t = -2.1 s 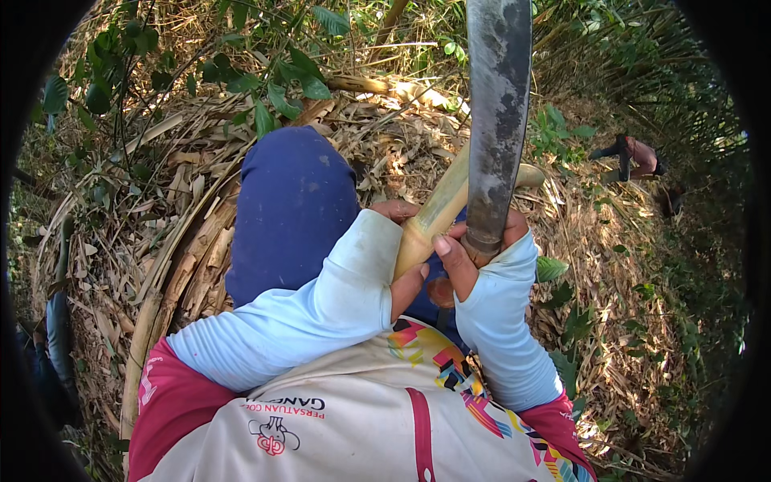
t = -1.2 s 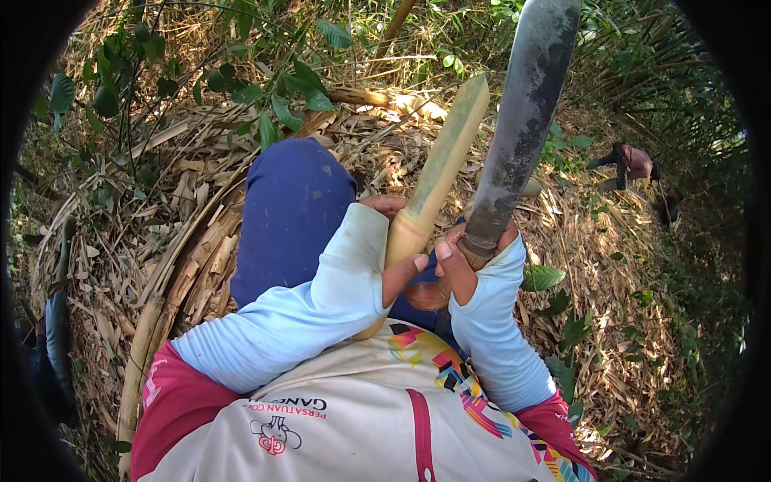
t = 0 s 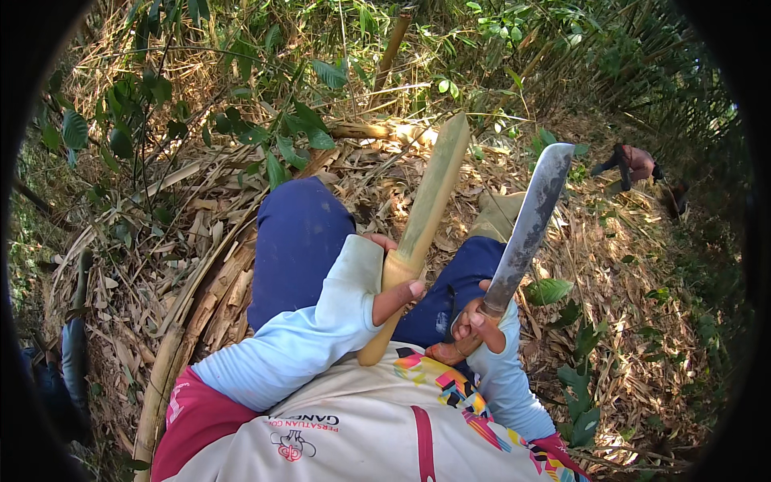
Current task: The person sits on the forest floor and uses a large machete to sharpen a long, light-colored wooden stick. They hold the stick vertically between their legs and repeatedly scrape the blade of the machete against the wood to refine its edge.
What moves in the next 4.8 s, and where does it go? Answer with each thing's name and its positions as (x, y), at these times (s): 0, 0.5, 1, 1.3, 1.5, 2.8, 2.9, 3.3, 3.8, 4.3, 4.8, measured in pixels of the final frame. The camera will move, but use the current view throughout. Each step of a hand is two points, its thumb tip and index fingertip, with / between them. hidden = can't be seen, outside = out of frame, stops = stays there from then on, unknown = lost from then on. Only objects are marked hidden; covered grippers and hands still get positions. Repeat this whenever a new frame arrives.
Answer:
large steel machete: (523, 243) (489, 242) (339, 228) (283, 282) (275, 317) (270, 322) (270, 311) (271, 324) (272, 316) (275, 267) (272, 309)
pointed light-colored wooden stick: (414, 245) (409, 247) (321, 311) (298, 310) (297, 302) (296, 299) (296, 301) (298, 299) (297, 298) (298, 301) (296, 295)
left hand: (422, 288)/(392, 250) (417, 285)/(402, 252) (328, 345)/(336, 312) (299, 339)/(320, 330) (288, 337)/(315, 333) (290, 342)/(322, 329) (292, 341)/(323, 326) (294, 343)/(321, 323) stops
right hand: (473, 314)/(483, 282) (448, 326)/(450, 296) (407, 289)/(410, 258) (373, 303)/(361, 277) (367, 324)/(356, 299) (364, 315)/(357, 294) (365, 317)/(357, 296) (366, 316)/(357, 296) (367, 309)/(359, 289) (363, 287)/(360, 268) (365, 311)/(359, 291)

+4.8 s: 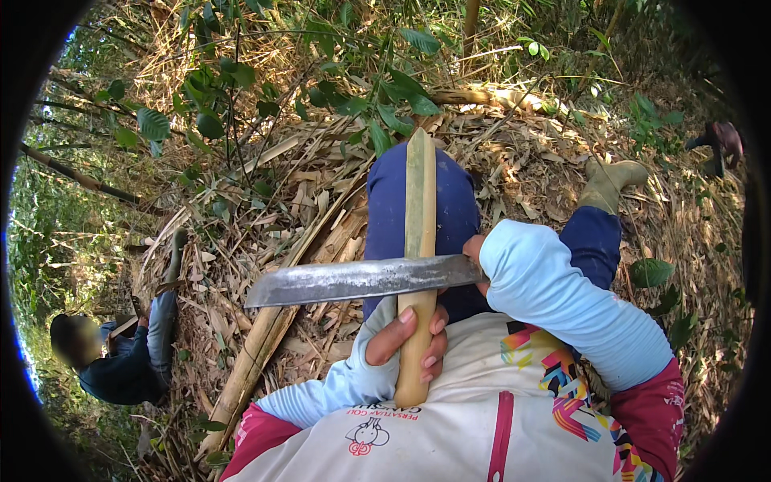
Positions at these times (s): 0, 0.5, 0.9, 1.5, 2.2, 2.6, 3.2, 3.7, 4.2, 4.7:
large steel machete: (388, 276) (395, 231) (396, 244) (399, 228) (403, 200) (402, 180) (405, 160) (409, 142) (405, 207) (400, 187)
right hand: (486, 280)/(481, 259) (491, 247)/(486, 223) (493, 252)/(486, 226) (491, 229)/(483, 202) (493, 212)/(485, 188) (493, 198)/(486, 169) (494, 185)/(484, 158) (494, 162)/(488, 134) (493, 225)/(486, 203) (488, 210)/(485, 186)

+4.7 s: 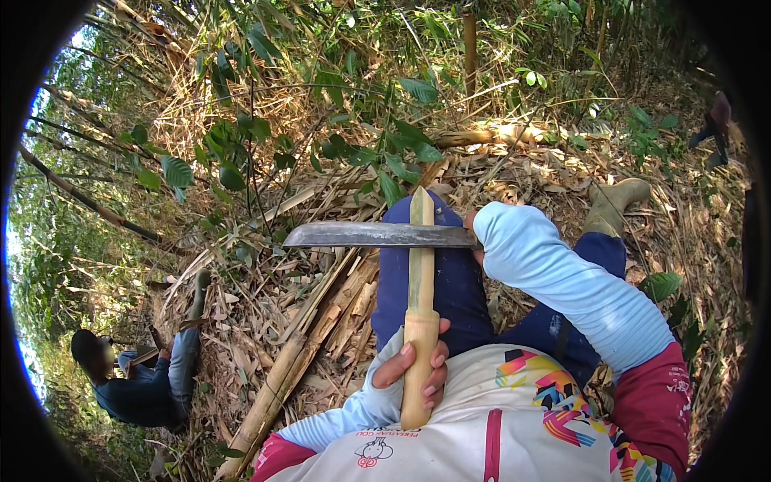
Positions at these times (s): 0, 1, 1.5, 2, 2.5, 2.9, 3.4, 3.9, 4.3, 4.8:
large steel machete: (401, 236) (403, 226) (406, 217) (406, 221) (409, 218) (414, 208) (405, 223) (408, 206) (433, 176) (453, 164)
right hand: (481, 251)/(477, 229) (481, 236)/(483, 219) (482, 237)/(488, 221) (485, 236)/(480, 213) (488, 232)/(483, 210) (490, 227)/(485, 207) (485, 232)/(484, 214) (481, 225)/(473, 201) (490, 206)/(490, 183) (490, 227)/(490, 207)

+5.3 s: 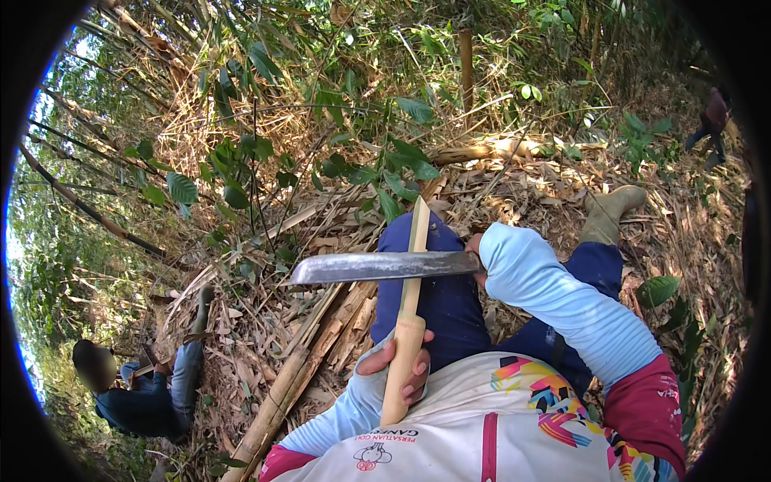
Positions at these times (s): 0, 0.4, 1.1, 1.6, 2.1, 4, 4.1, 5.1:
large steel machete: (407, 265) (397, 299) (465, 300) (454, 233) (398, 335) stops
pointed light-colored wooden stick: (408, 310) (403, 312) (415, 310) (422, 307) stops
left hand: (386, 341)/(429, 333) (382, 343)/(427, 332) (393, 347)/(440, 326) (418, 340)/(447, 322) (416, 342)/(447, 349) (419, 343)/(446, 351) (419, 342)/(446, 350) (420, 343)/(440, 341)
right hand: (476, 273)/(473, 252) (474, 289)/(474, 275) (520, 340)/(526, 327) (504, 290)/(514, 271) (480, 329)/(472, 306) (469, 328)/(464, 307) (469, 327)/(464, 307) (472, 322)/(468, 304)

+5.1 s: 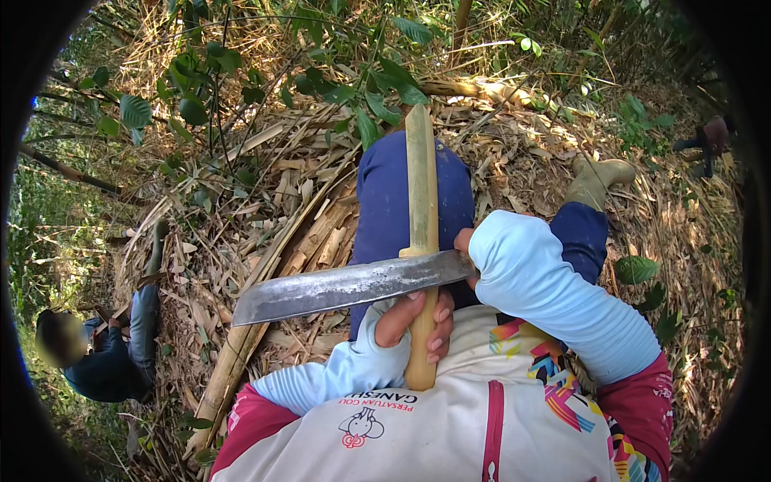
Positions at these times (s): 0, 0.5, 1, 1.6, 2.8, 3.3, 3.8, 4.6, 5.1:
large steel machete: (379, 280) (382, 272) (385, 263) (387, 259) (386, 266) (387, 264) (389, 251) (391, 256) (385, 270)
left hand: (418, 293)/(440, 292) (419, 289)/(439, 313) (419, 287)/(448, 269) (418, 289)/(450, 273) (414, 288)/(448, 288) (414, 287)/(449, 270) (413, 288)/(447, 269) (415, 284)/(446, 298) (420, 294)/(444, 312)
right hand: (473, 270)/(469, 248) (473, 265)/(471, 241) (477, 255)/(471, 230) (480, 258)/(475, 238) (478, 261)/(472, 236) (480, 258)/(474, 234) (482, 252)/(477, 225) (484, 260)/(481, 238) (479, 265)/(474, 241)

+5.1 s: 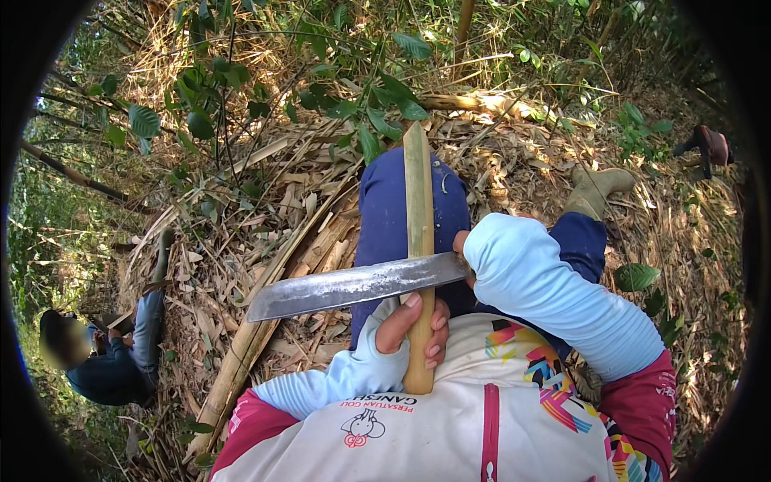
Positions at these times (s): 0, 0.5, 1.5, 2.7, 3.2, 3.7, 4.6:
large steel machete: (384, 280) (382, 291) (383, 294) (385, 279) (387, 253) stops
left hand: (416, 301)/(439, 318) (414, 303)/(438, 315) (416, 298)/(435, 325) (415, 296)/(444, 283) stops
right hand: (473, 274)/(469, 251) (472, 282)/(466, 260) (473, 274)/(467, 254) (475, 271)/(471, 247) (473, 262)/(471, 238) stops

